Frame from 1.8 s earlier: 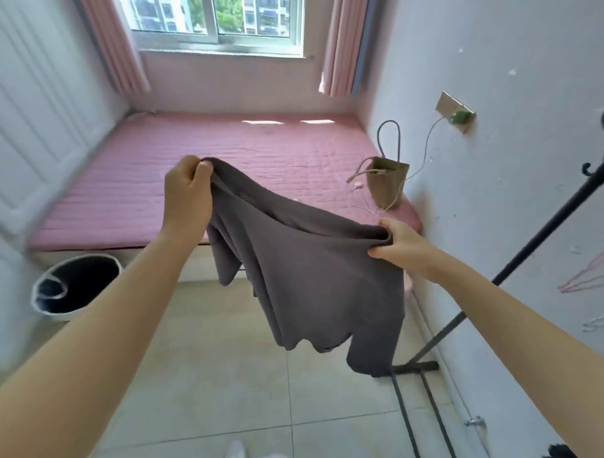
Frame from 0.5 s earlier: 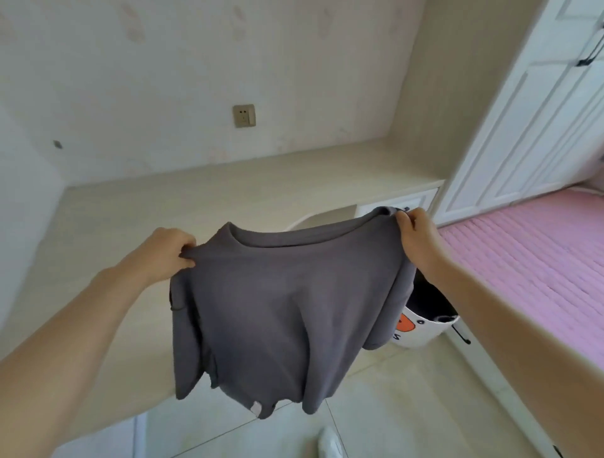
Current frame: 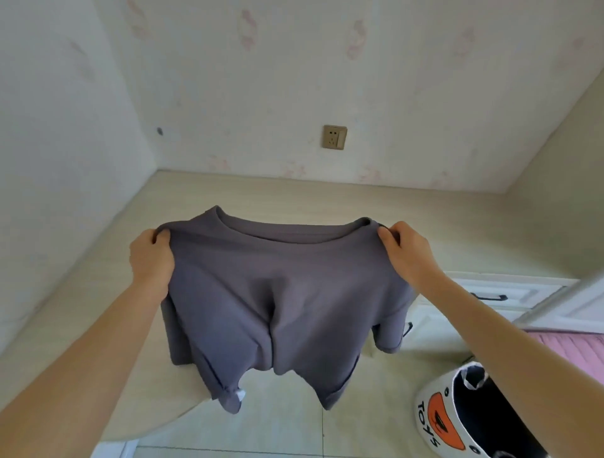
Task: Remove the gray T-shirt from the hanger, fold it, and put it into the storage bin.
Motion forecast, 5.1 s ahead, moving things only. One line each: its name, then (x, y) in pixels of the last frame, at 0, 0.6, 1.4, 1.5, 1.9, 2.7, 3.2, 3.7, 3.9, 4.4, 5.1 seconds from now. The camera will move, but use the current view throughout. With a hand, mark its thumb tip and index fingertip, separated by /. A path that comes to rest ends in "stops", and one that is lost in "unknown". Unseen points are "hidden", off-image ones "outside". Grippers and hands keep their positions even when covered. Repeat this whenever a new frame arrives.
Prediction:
gray T-shirt: (278, 302) (252, 259) (233, 241) (223, 239) (225, 246) (223, 249) (242, 246) (240, 242) (233, 242) (223, 254) (226, 254)
left hand: (161, 231)/(170, 240) (127, 187)/(118, 201) (151, 204)/(143, 209) (140, 188)/(132, 191) (182, 210)/(172, 202) (241, 218)/(231, 211) (306, 219)/(289, 217) (290, 222)/(291, 226) (267, 220)/(271, 220) (268, 248)/(258, 252) (283, 256)/(285, 267)
right hand: (382, 228)/(387, 243) (329, 158)/(334, 169) (262, 170)/(267, 176) (251, 161)/(257, 165) (249, 189)/(245, 178) (287, 190)/(287, 181) (294, 191)/(297, 195) (293, 180)/(293, 177) (258, 166)/(259, 165) (251, 211)/(243, 216) (253, 236)/(252, 241)

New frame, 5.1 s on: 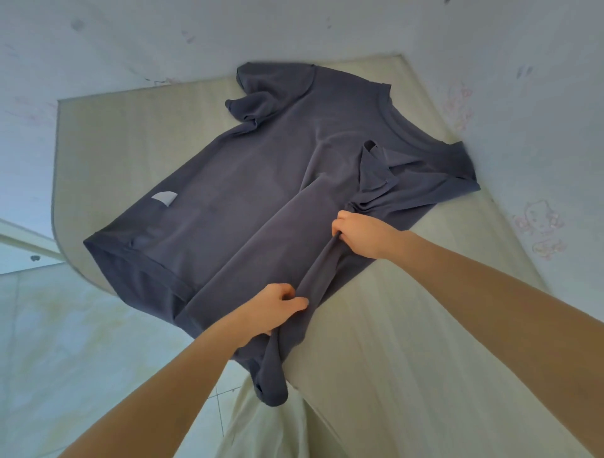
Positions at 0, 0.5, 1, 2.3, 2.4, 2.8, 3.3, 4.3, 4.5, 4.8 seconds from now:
gray T-shirt: (278, 212) (275, 205) (278, 205) (284, 196) (283, 195) (282, 187) (273, 199) (278, 192) (276, 188) (284, 195)
left hand: (308, 299)/(295, 310) (221, 330)/(222, 314) (228, 284)/(210, 281) (389, 179)/(362, 166) (384, 181)/(368, 167) (335, 130)/(333, 136) (307, 157)/(298, 144) (243, 122)/(243, 120) (238, 116)/(241, 115) (267, 141)/(268, 138)
right hand: (341, 232)/(336, 233) (327, 200)/(318, 206) (336, 202)/(324, 194) (399, 145)/(392, 137) (382, 150)/(383, 144) (369, 97)/(364, 98) (377, 140)/(377, 126) (304, 71)/(307, 66) (317, 59)/(312, 56) (361, 85)/(354, 82)

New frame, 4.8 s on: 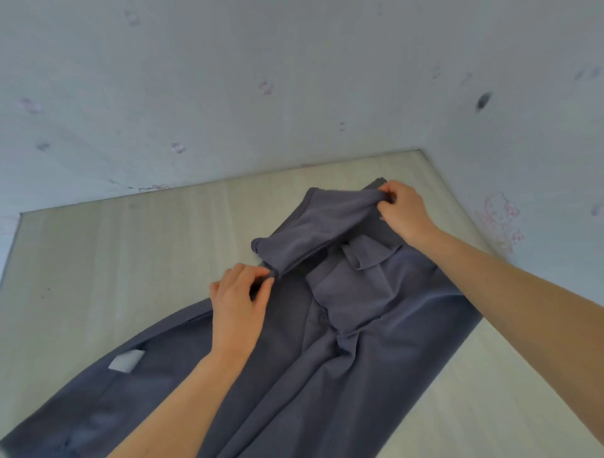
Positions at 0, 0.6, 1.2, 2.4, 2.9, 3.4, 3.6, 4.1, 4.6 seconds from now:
gray T-shirt: (288, 354) (297, 356) (310, 359) (283, 389) (257, 408) (241, 426) (245, 426) (258, 423) (232, 445)
left hand: (268, 280)/(269, 278) (289, 281)/(288, 284) (312, 253)/(311, 247) (174, 369)/(163, 346) (70, 405)/(73, 406) outside outside outside/(85, 430) outside
right hand: (384, 203)/(375, 198) (379, 219)/(377, 215) (399, 220)/(389, 215) (370, 315)/(363, 296) (239, 367)/(235, 348) (260, 400)/(258, 383) (265, 430)/(260, 398) outside outside

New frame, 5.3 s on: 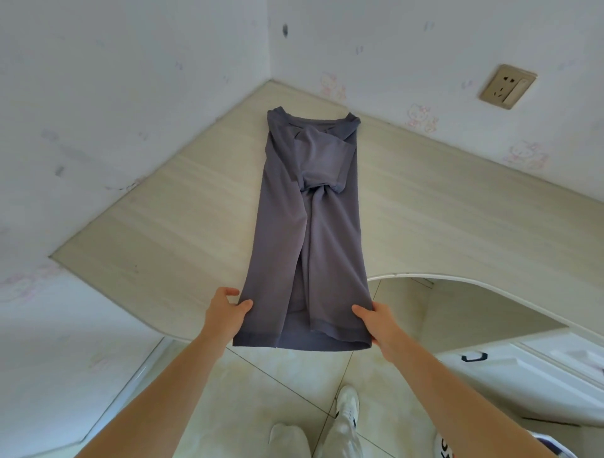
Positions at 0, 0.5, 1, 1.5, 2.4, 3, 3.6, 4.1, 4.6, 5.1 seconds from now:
gray T-shirt: (307, 227) (312, 205) (313, 171) (312, 173) (305, 172) (309, 167) (306, 197) (308, 196) (309, 199) (327, 213)
left hand: (249, 299)/(238, 292) (267, 235)/(274, 249) (264, 151)/(268, 156) (269, 223)/(261, 219) (244, 217)/(248, 206) (247, 142)/(250, 136) (261, 148)/(260, 154) (259, 159)/(252, 164) (274, 187)/(274, 193) (289, 178)/(292, 185)
right hand: (354, 307)/(355, 309) (374, 250)/(362, 252) (369, 164)/(364, 167) (358, 223)/(362, 228) (372, 226)/(365, 209) (390, 152)/(383, 148) (357, 154)/(355, 162) (359, 167)/(363, 173) (350, 191)/(349, 201) (384, 213)/(375, 215)

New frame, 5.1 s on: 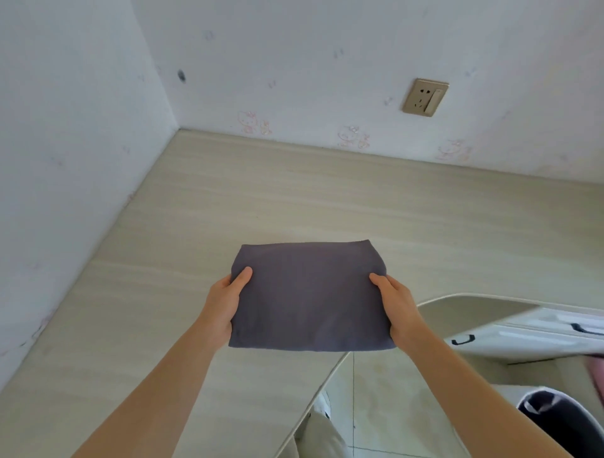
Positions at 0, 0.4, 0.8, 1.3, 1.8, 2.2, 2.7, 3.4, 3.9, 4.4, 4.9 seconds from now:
gray T-shirt: (310, 297) (428, 350) outside outside outside outside outside (539, 448) outside stops
left hand: (252, 268)/(258, 272) (368, 292)/(371, 297) (543, 392)/(540, 397) outside outside (603, 439)/outside (534, 419)/(528, 419) (506, 416)/(493, 413) (571, 440)/(557, 427) outside outside
right hand: (370, 276)/(361, 280) (512, 362)/(496, 359) outside outside outside outside outside outside outside outside outside

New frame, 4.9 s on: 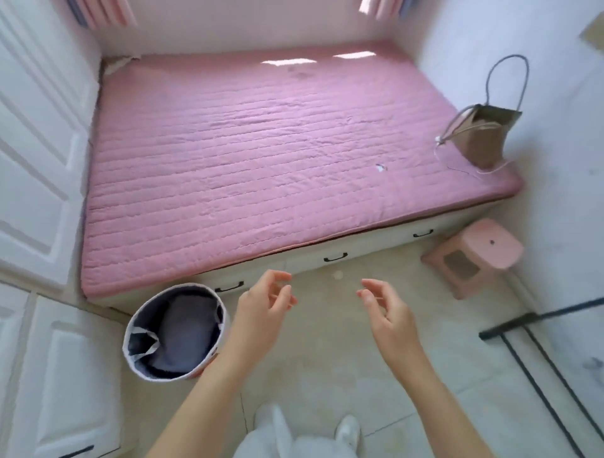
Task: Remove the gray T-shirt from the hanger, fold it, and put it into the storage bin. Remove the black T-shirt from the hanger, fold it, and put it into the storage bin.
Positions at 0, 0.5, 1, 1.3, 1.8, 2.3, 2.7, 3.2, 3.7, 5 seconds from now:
left hand: (286, 290)/(294, 283) outside outside outside outside outside outside outside unknown
right hand: (362, 292)/(357, 283) outside outside outside unknown

